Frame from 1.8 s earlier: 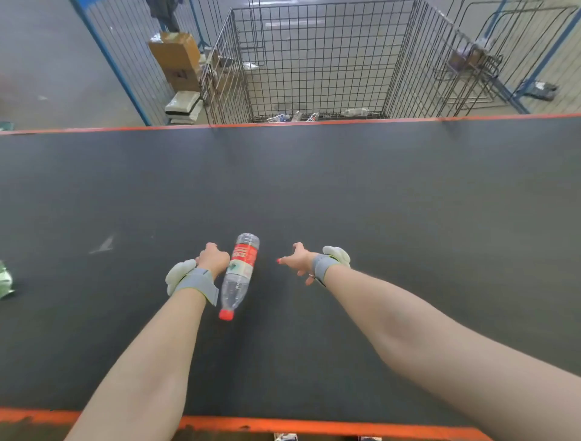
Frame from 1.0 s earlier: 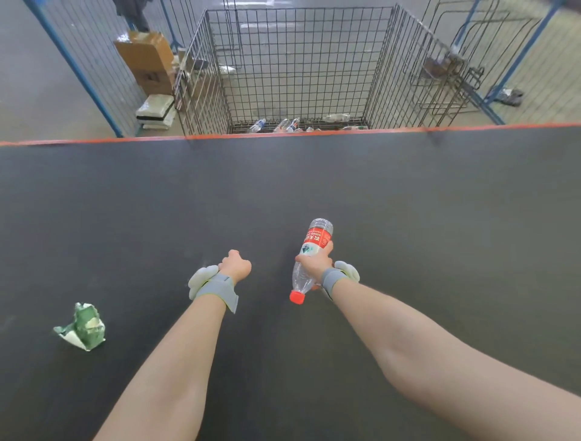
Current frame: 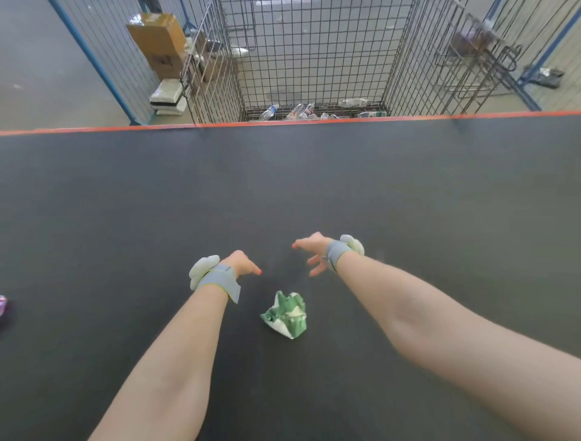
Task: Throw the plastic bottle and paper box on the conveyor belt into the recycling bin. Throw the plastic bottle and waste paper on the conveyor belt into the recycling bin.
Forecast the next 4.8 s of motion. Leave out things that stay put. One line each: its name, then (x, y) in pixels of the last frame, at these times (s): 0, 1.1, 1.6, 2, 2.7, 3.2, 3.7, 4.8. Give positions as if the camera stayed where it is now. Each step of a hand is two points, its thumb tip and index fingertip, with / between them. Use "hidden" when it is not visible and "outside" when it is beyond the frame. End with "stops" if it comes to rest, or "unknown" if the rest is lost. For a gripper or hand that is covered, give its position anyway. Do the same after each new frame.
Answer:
clear bottle with white cap and red-white label: hidden hidden hidden (3, 368) (159, 338) (247, 280) (268, 84) hidden
left hand: (260, 272)/(243, 259) (210, 332)/(185, 301) (260, 322)/(254, 292) (250, 305)/(237, 285) (190, 348)/(164, 318) (253, 267)/(237, 270) (287, 118)/(268, 120) (253, 308)/(237, 300)
right hand: (290, 247)/(308, 244) (290, 319)/(302, 284) (290, 293)/(300, 266) (295, 294)/(303, 266) (279, 314)/(290, 283) (305, 268)/(318, 244) (309, 114)/(325, 106) (342, 307)/(347, 278)

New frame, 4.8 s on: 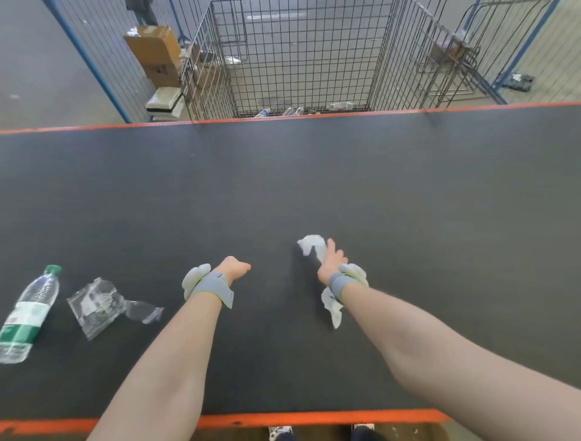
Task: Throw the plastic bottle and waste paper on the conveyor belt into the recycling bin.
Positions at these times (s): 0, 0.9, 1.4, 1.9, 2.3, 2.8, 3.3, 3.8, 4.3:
clear bottle with green cap and green label: (29, 315) (189, 298) (259, 221) (266, 86) hidden hidden hidden hidden hidden
clear ribbed bottle with red-white label: hidden hidden hidden hidden hidden hidden hidden (55, 327) (163, 305)
left hand: (249, 268)/(235, 265) (202, 313)/(175, 290) (264, 217)/(247, 222) (272, 121)/(263, 126) (260, 191)/(242, 195) (253, 253)/(236, 254) (240, 283)/(217, 270) (202, 298)/(170, 286) (175, 321)/(145, 298)
right hand: (328, 266)/(332, 243) (256, 290)/(265, 255) (297, 220)/(311, 202) (300, 137)/(316, 131) (285, 184)/(301, 172) (310, 277)/(313, 254) (303, 289)/(314, 270) (259, 297)/(264, 268) (245, 293)/(250, 263)

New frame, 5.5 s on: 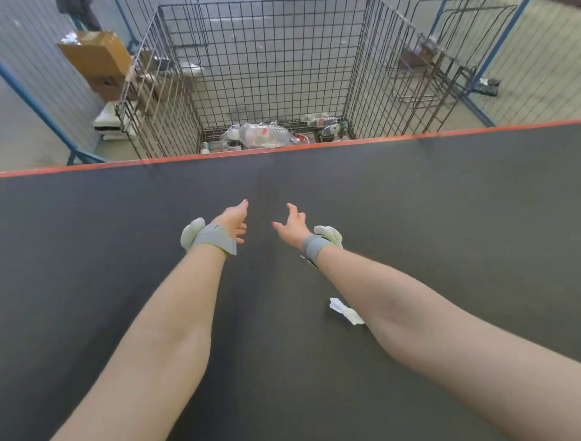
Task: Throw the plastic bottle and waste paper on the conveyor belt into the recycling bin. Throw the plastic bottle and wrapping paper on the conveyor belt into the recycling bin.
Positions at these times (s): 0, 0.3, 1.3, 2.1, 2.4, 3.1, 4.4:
clear bottle with red cap and red label: hidden hidden outside (125, 412) (201, 376) (231, 137) hidden
left hand: (248, 201)/(240, 216) (223, 277)/(208, 285) (207, 409)/(181, 396) (146, 427)/(98, 411) (213, 365)/(204, 369) (251, 181)/(239, 194) (160, 394)/(112, 377)
right hand: (274, 223)/(289, 207) (269, 272)/(285, 249) (302, 400)/(303, 347) (264, 401)/(262, 349) (286, 350)/(286, 306) (290, 210)/(302, 185) (248, 391)/(261, 340)

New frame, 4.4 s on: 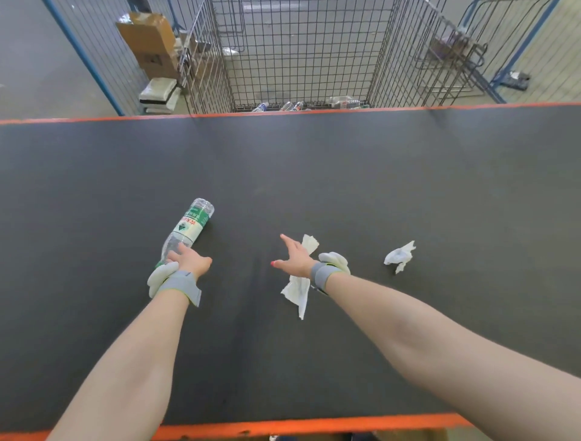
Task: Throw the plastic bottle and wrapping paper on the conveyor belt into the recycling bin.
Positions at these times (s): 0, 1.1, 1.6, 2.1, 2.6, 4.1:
clear bottle with green cap and green label: (185, 233) (251, 92) hidden hidden hidden hidden
clear bottle with yellow cap and red label: hidden hidden hidden (80, 310) (80, 310) (275, 223)
left hand: (208, 261)/(175, 247) (263, 82)/(255, 115) (255, 162)/(247, 178) (241, 253)/(220, 244) (220, 263)/(209, 250) (237, 246)/(226, 230)
right hand: (272, 263)/(283, 236) (298, 144)/(311, 130) (287, 166)/(300, 149) (277, 265)/(293, 237) (263, 288)/(278, 259) (266, 227)/(278, 199)

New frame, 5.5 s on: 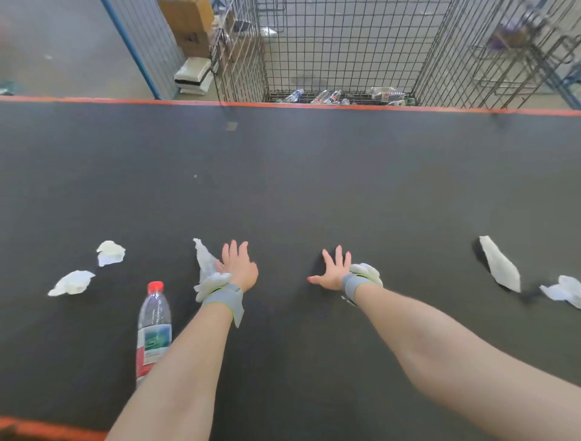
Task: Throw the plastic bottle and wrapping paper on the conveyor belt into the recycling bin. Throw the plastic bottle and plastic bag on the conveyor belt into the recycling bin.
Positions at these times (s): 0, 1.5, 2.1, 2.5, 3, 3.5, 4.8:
red-capped bottle with green picture label: (153, 335) (316, 76) (380, 85) hidden hidden hidden hidden
clear bottle with blue cap and blue label: hidden hidden hidden (32, 344) (32, 344) (32, 344) (330, 159)
left hand: (248, 262)/(243, 240) (299, 72)/(289, 96) (306, 205)/(279, 186) (285, 280)/(258, 258) (259, 305)/(231, 274) (183, 291)/(158, 270) (276, 199)/(269, 185)
right hand: (308, 278)/(326, 251) (331, 145)/(348, 124) (323, 208)/(339, 183) (326, 291)/(351, 265) (297, 321)/(309, 273) (242, 295)/(266, 258) (318, 183)/(336, 154)

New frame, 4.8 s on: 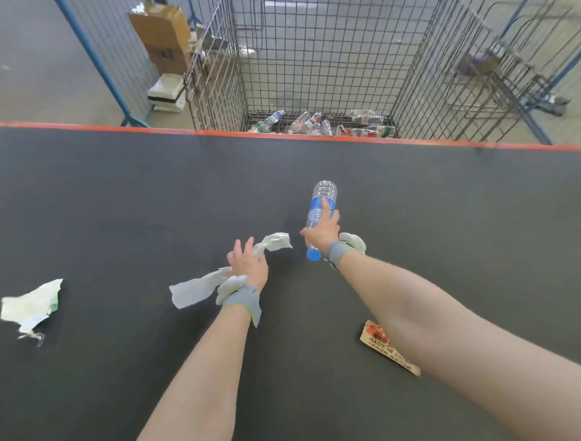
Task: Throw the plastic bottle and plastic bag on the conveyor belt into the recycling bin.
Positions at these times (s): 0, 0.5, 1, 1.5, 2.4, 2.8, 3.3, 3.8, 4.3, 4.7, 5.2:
clear bottle with blue cap and blue label: (320, 218) (329, 107) hidden hidden hidden hidden hidden hidden hidden hidden hidden
clear ribbed bottle with red-white label: hidden hidden outside outside (260, 315) (302, 223) (317, 116) hidden hidden hidden hidden
left hand: (257, 254)/(250, 237) (267, 258)/(249, 243) (251, 328)/(229, 304) (210, 379)/(190, 346) (195, 348)/(182, 323) (246, 249)/(233, 231) (308, 230)/(285, 218) (282, 292)/(263, 270) (251, 373)/(232, 342) (237, 397)/(220, 356) (219, 396)/(200, 364)
right hand: (305, 234)/(323, 201) (295, 157)/(320, 142) (307, 314)/(328, 290) (259, 358)/(280, 314) (249, 317)/(274, 278) (288, 223)/(316, 207) (295, 137)/(319, 137) (310, 229)/(335, 213) outside/(305, 355) (307, 387)/(309, 334) (321, 380)/(355, 360)

